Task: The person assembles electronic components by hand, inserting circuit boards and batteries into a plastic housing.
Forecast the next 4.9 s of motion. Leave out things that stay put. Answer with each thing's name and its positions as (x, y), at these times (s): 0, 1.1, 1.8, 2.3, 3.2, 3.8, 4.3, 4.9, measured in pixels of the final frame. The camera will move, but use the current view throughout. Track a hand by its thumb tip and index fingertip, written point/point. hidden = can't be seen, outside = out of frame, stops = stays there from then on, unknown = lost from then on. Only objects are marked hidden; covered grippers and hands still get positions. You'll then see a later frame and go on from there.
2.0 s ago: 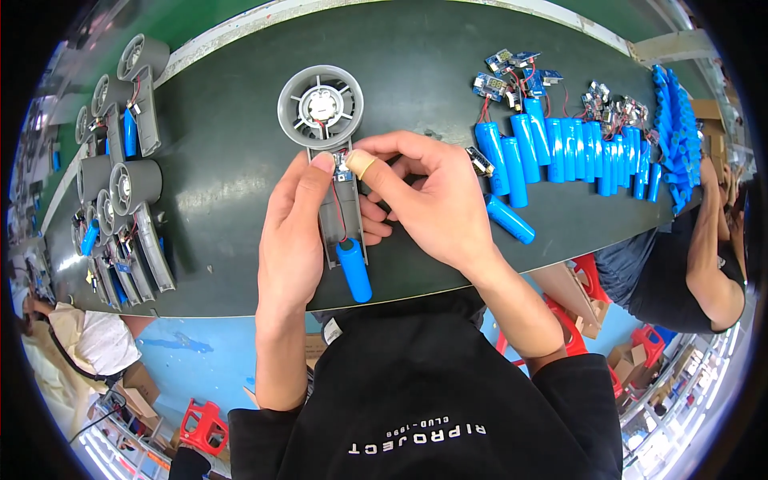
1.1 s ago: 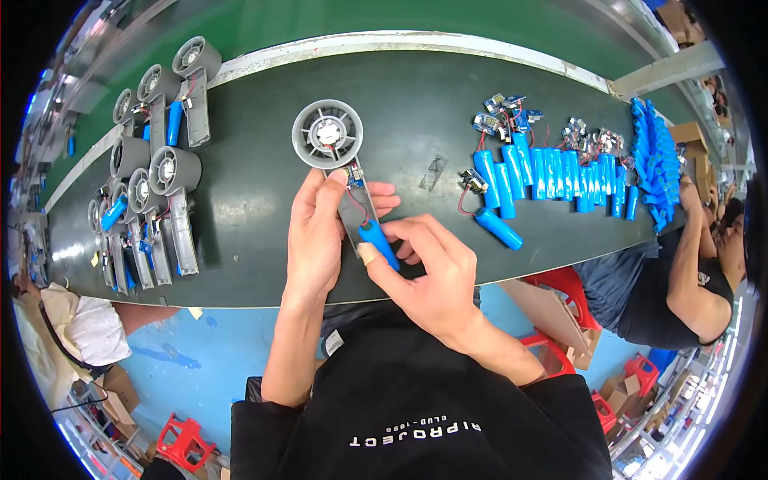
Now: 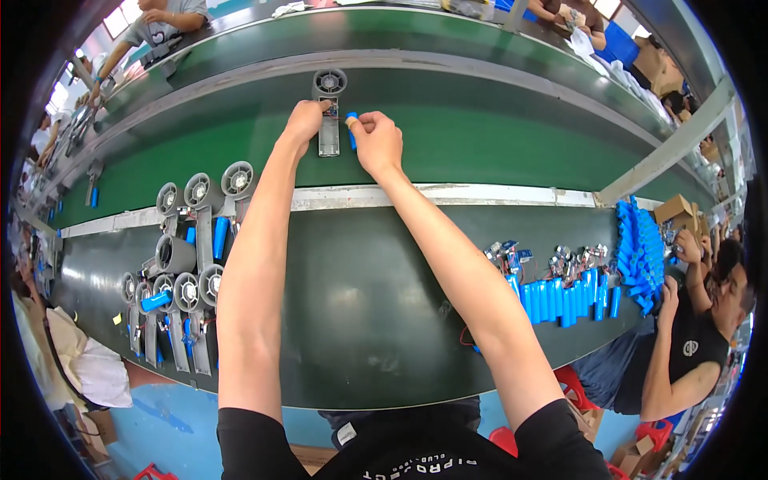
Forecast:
gray plastic fan housing: (329, 108) (289, 110) (280, 114) (374, 310) (383, 320) stops
blue cylindrical battery: (353, 130) (308, 135) (313, 144) (413, 359) (399, 370) stops
small blue circuit board with display: (329, 109) (289, 107) (281, 115) (371, 322) (381, 337) (376, 329) stops
left hand: (328, 100)/(333, 112) (264, 101)/(260, 104) (286, 106)/(292, 111) (381, 323)/(386, 309) (370, 356)/(379, 317) (368, 358)/(380, 317) stops
right hand: (348, 121)/(358, 123) (308, 146)/(318, 127) (320, 148)/(321, 153) (427, 376)/(426, 354) (393, 344)/(395, 329) (391, 334)/(393, 323) (390, 333)/(390, 322) (387, 344)/(383, 330)

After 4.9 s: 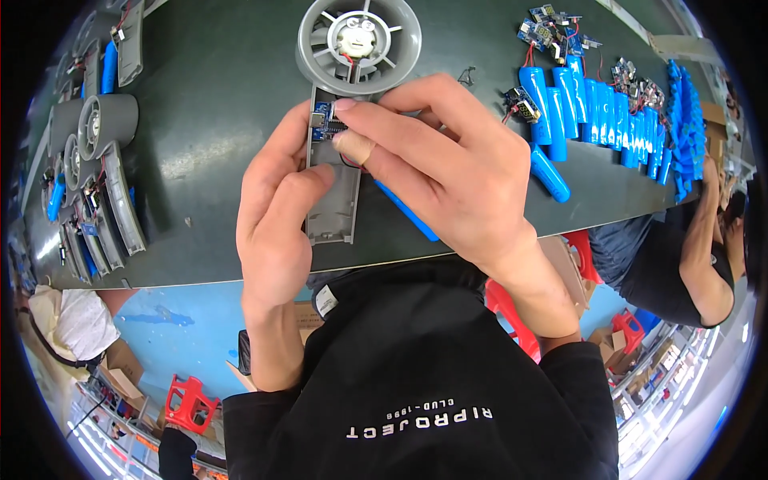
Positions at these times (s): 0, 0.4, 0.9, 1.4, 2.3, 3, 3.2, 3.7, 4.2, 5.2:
gray plastic fan housing: (344, 98) (340, 98) (334, 98) (326, 101) (323, 95) (313, 94) (305, 94) (299, 109) (297, 112) (305, 111)
blue cylindrical battery: (409, 212) (409, 212) (409, 212) (409, 212) (369, 221) (364, 228) (362, 229) (361, 232) stops
small blue circuit board with display: (329, 121) (323, 122) (323, 120) (324, 121) (321, 116) (312, 112) (306, 114) (298, 127) stops
left hand: (319, 177)/(345, 100) (312, 173)/(337, 97) (311, 122)/(350, 100) (300, 109)/(354, 106) (309, 112)/(350, 117) (296, 110)/(336, 114) (292, 111)/(334, 110) (269, 127)/(317, 90) (277, 135)/(314, 102) (279, 132)/(319, 95)
right hand: (365, 147)/(353, 114) (355, 149)/(347, 110) (369, 143)/(337, 106) (363, 132)/(357, 110) (357, 127)/(355, 117) (357, 119)/(354, 130) (350, 123)/(348, 132) (337, 139)/(344, 136) (334, 139)/(343, 130) (339, 139)/(346, 125)

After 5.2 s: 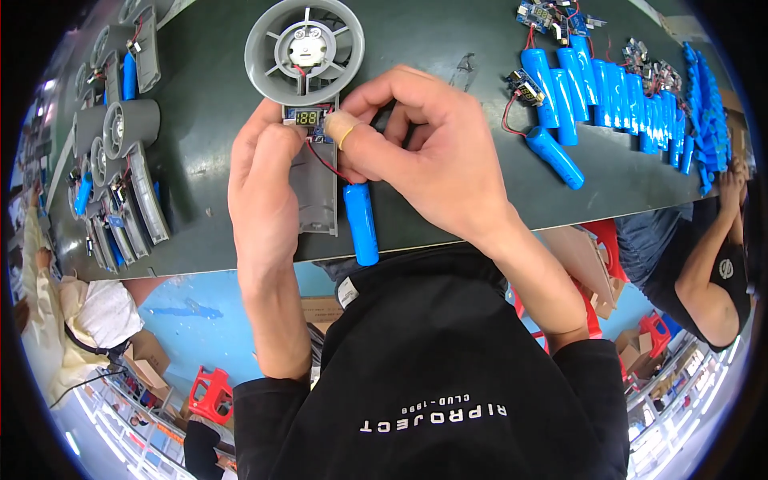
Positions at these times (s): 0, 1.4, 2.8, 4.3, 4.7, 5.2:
gray plastic fan housing: (310, 108) (255, 99) (263, 69) hidden hidden hidden
blue cylindrical battery: (361, 223) (352, 190) (335, 218) (295, 156) outside outside
small blue circuit board with display: (308, 122) (262, 110) (266, 86) hidden hidden hidden
left hand: (286, 128)/(323, 93) (282, 114)/(317, 83) (287, 89)/(311, 75) (338, 173)/(293, 115) outside outside
right hand: (342, 133)/(349, 119) (353, 212)/(349, 151) (323, 91)/(324, 95) (272, 29)/outside unknown

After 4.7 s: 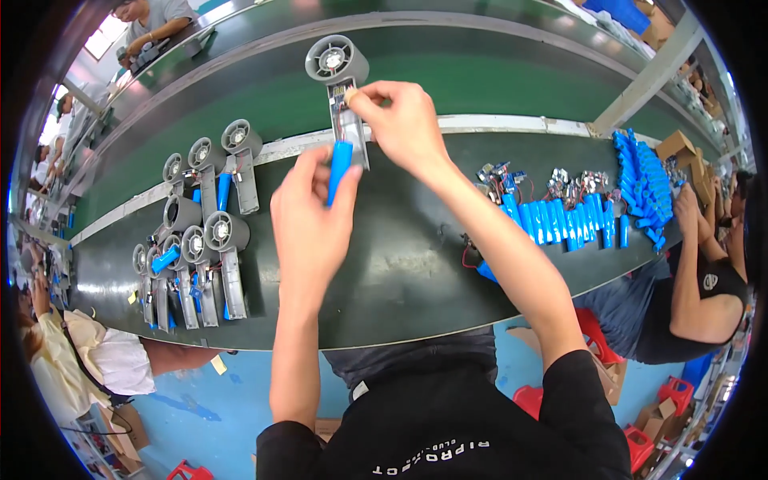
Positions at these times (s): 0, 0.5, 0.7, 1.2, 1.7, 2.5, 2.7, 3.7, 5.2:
gray plastic fan housing: (343, 94) (314, 57) (307, 59) (296, 59) (258, 73) stops
blue cylindrical battery: (340, 170) (309, 91) (301, 91) (294, 86) (282, 92) (241, 127) stops
small blue circuit board with display: (343, 96) (315, 57) (307, 58) (295, 58) (258, 72) (258, 72) (258, 72) hidden hidden
gray plastic fan housing: (242, 161) (242, 161) (242, 161) (242, 161) (242, 161) (246, 161) (252, 157) (392, 257) (389, 260)
blue cylindrical battery: (223, 192) (223, 192) (223, 192) (223, 192) (223, 192) (223, 189) (240, 185) (348, 307) (352, 324)
small blue circuit board with display: (236, 176) (236, 176) (236, 176) (236, 176) (236, 176) (236, 176) (245, 178) (402, 291) (382, 280)
left hand: (353, 175)/(335, 158) (315, 93)/(301, 87) (308, 92)/(294, 84) (302, 90)/(290, 83) (284, 89)/(266, 82) (209, 200)/(213, 172) (236, 193)/(232, 169) (374, 293)/(375, 271) (363, 298)/(368, 288)
right hand: (346, 95)/(352, 99) (320, 62)/(323, 72) (316, 63)/(320, 74) (308, 68)/(310, 81) (321, 85)/(327, 76) (249, 185)/(256, 182) (262, 180)/(266, 176) (404, 306)/(409, 274) (398, 285)/(399, 269)

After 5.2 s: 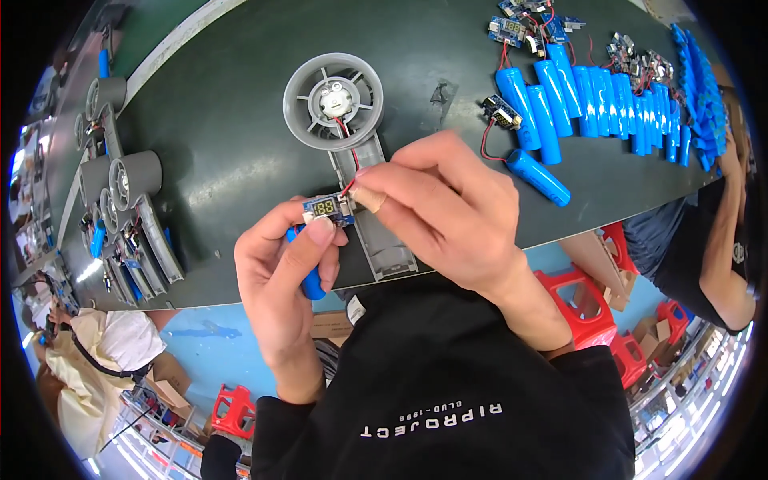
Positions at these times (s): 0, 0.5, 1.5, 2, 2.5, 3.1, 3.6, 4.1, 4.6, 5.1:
blue cylindrical battery: (306, 269) (317, 263) (307, 236) (324, 250) (368, 239) (363, 239) (360, 238) (363, 236) (356, 236) (345, 218)
small blue circuit board with display: (328, 210) (344, 205) (345, 188) (349, 176) (344, 186) (344, 191) (336, 196) (322, 191) (326, 187) (335, 184)
left hand: (316, 226)/(323, 205) (335, 221)/(350, 198) (355, 200)/(331, 171) (376, 229)/(314, 190) (390, 223)/(358, 183) (373, 220)/(347, 176) (370, 221)/(345, 175) (367, 222)/(344, 174) (366, 220)/(340, 175) (327, 181)/(352, 182)
right hand: (373, 194)/(369, 172) (373, 217)/(356, 172) (384, 203)/(367, 164) (392, 191)/(382, 148) (403, 194)/(388, 155) (407, 203)/(387, 156) (407, 188)/(391, 168) (393, 173)/(376, 161) (398, 171)/(366, 160) (391, 180)/(365, 159)

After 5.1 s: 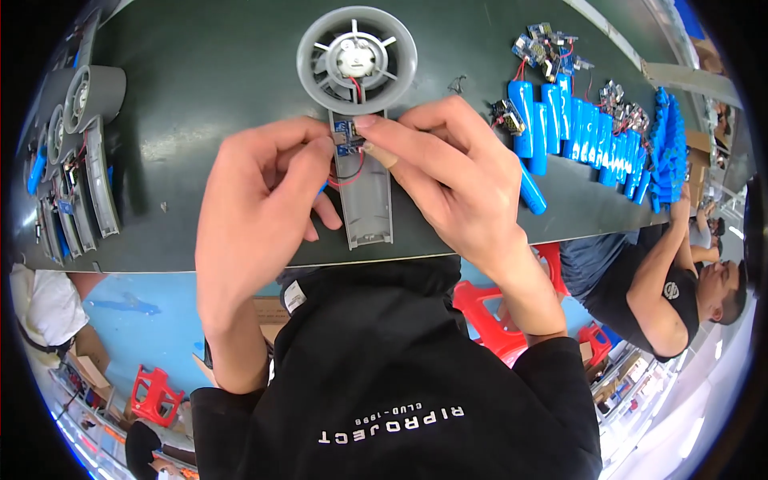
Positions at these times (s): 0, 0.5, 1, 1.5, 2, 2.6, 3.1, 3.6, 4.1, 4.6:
gray plastic fan housing: (359, 120) (334, 115) (335, 114) (335, 110) (341, 112) (321, 106) (268, 145) (306, 100) (341, 10) outside
blue cylindrical battery: (324, 185) (288, 202) (282, 201) (289, 200) (292, 200) (281, 198) (288, 211) (300, 231) (273, 135) outside
small blue circuit board with display: (349, 136) (340, 132) (343, 129) (342, 122) (350, 123) (332, 126) (341, 225) (332, 147) (352, 28) outside
left hand: (322, 137)/(342, 146) (325, 132)/(325, 162) (317, 135)/(321, 163) (325, 132)/(327, 161) (341, 120)/(343, 150) (322, 120)/(332, 136) (307, 233)/(307, 118) (282, 139)/(329, 106) (329, 1)/(356, 64) outside
right hand: (387, 153)/(372, 122) (379, 151)/(368, 130) (393, 145)/(379, 140) (369, 138)/(366, 130) (376, 137)/(382, 108) (368, 159)/(378, 115) (378, 251)/(407, 209) (385, 202)/(380, 147) (382, 35)/(358, 52) outside

